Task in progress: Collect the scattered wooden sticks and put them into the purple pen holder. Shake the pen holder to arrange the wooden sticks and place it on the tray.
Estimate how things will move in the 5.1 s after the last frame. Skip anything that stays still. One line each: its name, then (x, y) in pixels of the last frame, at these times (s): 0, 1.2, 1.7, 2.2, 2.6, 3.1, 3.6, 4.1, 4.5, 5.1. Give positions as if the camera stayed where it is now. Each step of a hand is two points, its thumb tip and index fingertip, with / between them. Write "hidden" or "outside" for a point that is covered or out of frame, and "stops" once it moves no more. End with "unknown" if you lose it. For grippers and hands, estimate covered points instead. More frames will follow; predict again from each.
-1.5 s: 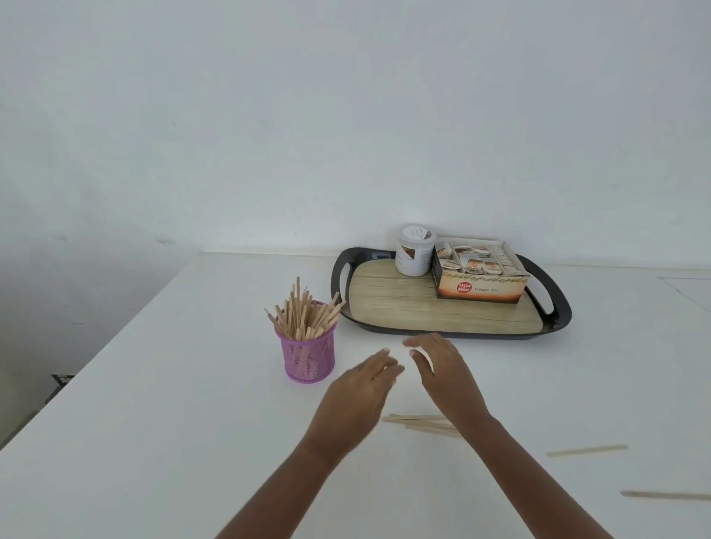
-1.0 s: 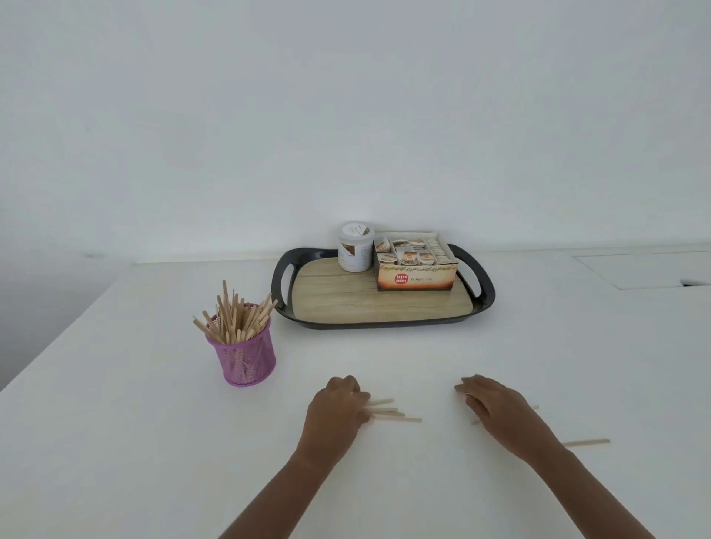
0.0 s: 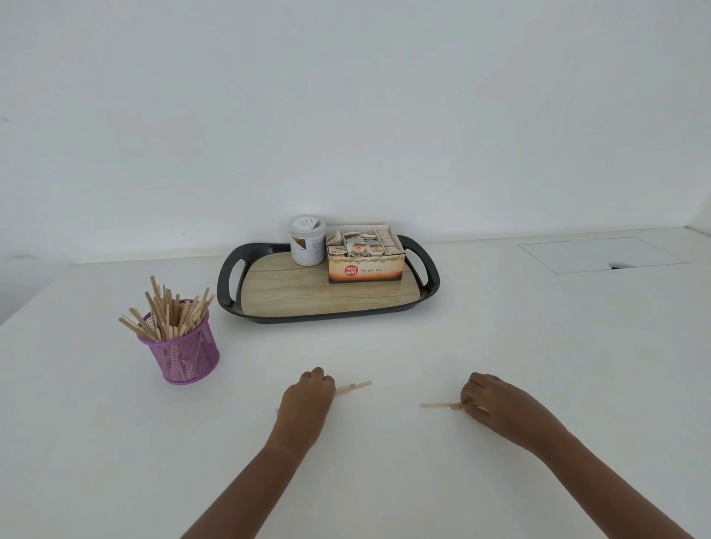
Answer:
purple mesh pen holder: (183, 350) (183, 350) (183, 350) (183, 350) (183, 350) (183, 350) (183, 350) (231, 355) (309, 348) (328, 363)
small bunch of wooden sticks: (337, 391) (340, 380) (302, 361) (154, 269) (138, 278) hidden hidden hidden hidden hidden
single wooden stick: (452, 406) (378, 370) (349, 348) (256, 286) (186, 253) hidden hidden hidden hidden hidden
single wooden stick: hidden hidden hidden (257, 320) (168, 281) hidden hidden hidden hidden hidden
left hand: (310, 391)/(322, 385) (311, 392)/(326, 375) (288, 365)/(300, 374) (162, 273)/(169, 261) (147, 282)/(153, 270) (139, 285)/(150, 263) (117, 342)/(116, 320) (189, 362)/(202, 346) (256, 371)/(239, 347) (256, 369)/(242, 343)
right hand: (461, 395)/(461, 397) (398, 379)/(392, 379) (363, 363)/(354, 363) (257, 291)/(249, 277) (176, 267)/(174, 259) (170, 281)/(165, 257) (212, 286)/(204, 260) (209, 369)/(236, 323) (287, 359)/(314, 317) (306, 372)/(338, 327)

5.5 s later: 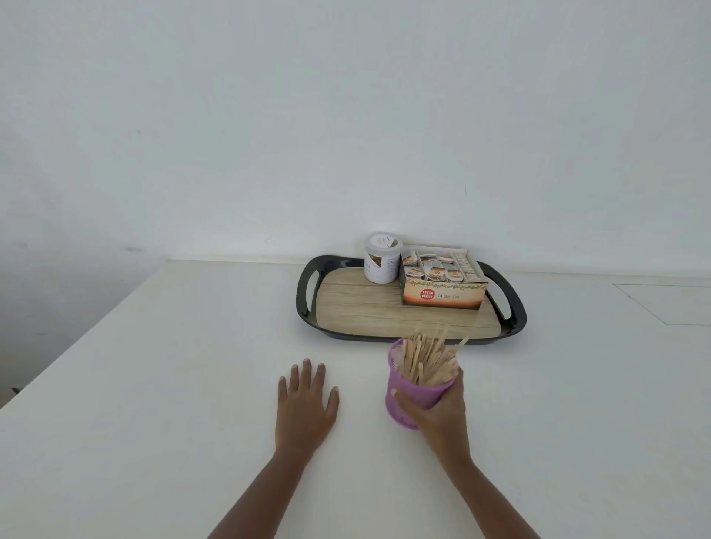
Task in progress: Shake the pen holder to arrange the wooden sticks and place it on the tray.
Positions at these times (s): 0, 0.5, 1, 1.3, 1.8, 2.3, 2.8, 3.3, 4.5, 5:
purple mesh pen holder: (420, 389) (389, 413) (387, 389) (386, 384) (402, 399) (392, 402) (409, 395) (387, 389) (406, 374) (420, 332)
right hand: (388, 400)/(427, 356) (374, 440)/(405, 378) (365, 409)/(396, 349) (363, 403)/(396, 337) (374, 419)/(417, 367) (370, 423)/(402, 363) (381, 408)/(425, 358) (372, 418)/(405, 353) (377, 392)/(412, 335) (385, 350)/(429, 303)

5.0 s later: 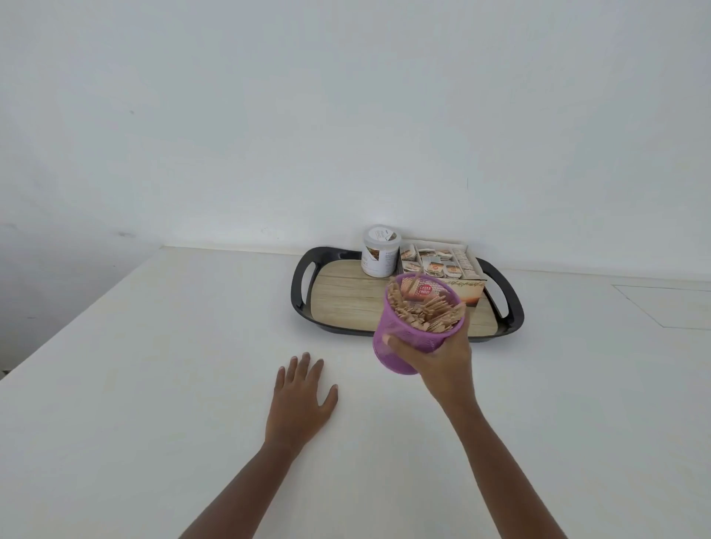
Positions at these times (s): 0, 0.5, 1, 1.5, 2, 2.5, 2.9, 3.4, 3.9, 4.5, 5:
purple mesh pen holder: (416, 329) (402, 363) (409, 380) (377, 382) (416, 377) (389, 390) (400, 383) (398, 388) (412, 377) (392, 389) (371, 387)
right hand: (380, 347)/(426, 299) (378, 379)/(413, 327) (406, 407)/(426, 355) (355, 400)/(384, 345) (388, 391)/(429, 347) (370, 415)/(403, 353) (370, 399)/(413, 349) (370, 409)/(418, 362) (376, 393)/(422, 343) (357, 409)/(415, 358) (345, 409)/(376, 348)

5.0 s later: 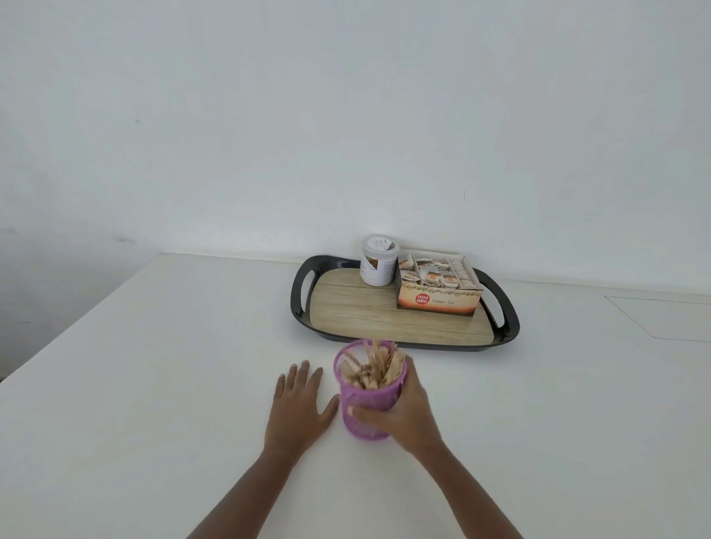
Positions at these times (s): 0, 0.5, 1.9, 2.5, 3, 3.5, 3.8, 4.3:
purple mesh pen holder: (370, 395) (405, 360) (399, 391) (392, 396) (402, 383) (399, 391) (409, 387) (394, 397)
left hand: (336, 393)/(318, 362) (333, 391)/(318, 365) (333, 390)/(318, 362) (333, 389)/(319, 362) (333, 389)/(318, 362) (333, 389)/(318, 363) (332, 390)/(318, 363) (339, 337)/(340, 319)
right hand: (345, 416)/(375, 356) (374, 371)/(417, 318) (417, 422)/(435, 379) (388, 429)/(397, 362) (364, 398)/(426, 352) (386, 409)/(405, 357) (396, 406)/(412, 355) (386, 416)/(398, 364)

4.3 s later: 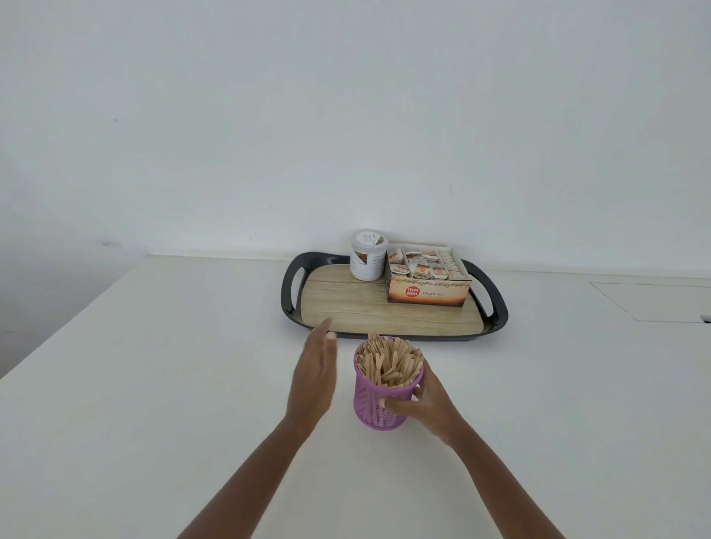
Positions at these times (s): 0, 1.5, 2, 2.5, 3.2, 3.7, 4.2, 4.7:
purple mesh pen holder: (387, 389) (398, 385) (400, 387) (389, 401) (388, 390) (390, 387) (388, 384) (371, 321)
left hand: (330, 331)/(330, 314) (354, 358)/(373, 336) (335, 349)/(369, 338) (348, 352)/(389, 363) (351, 356)/(388, 358) (360, 358)/(390, 356) (327, 366)/(315, 343) (288, 329)/(271, 345)
right hand: (379, 407)/(390, 356) (365, 405)/(414, 352) (364, 408)/(405, 353) (360, 421)/(392, 367) (362, 406)/(392, 358) (366, 398)/(397, 354) (365, 399)/(393, 353) (347, 332)/(378, 292)

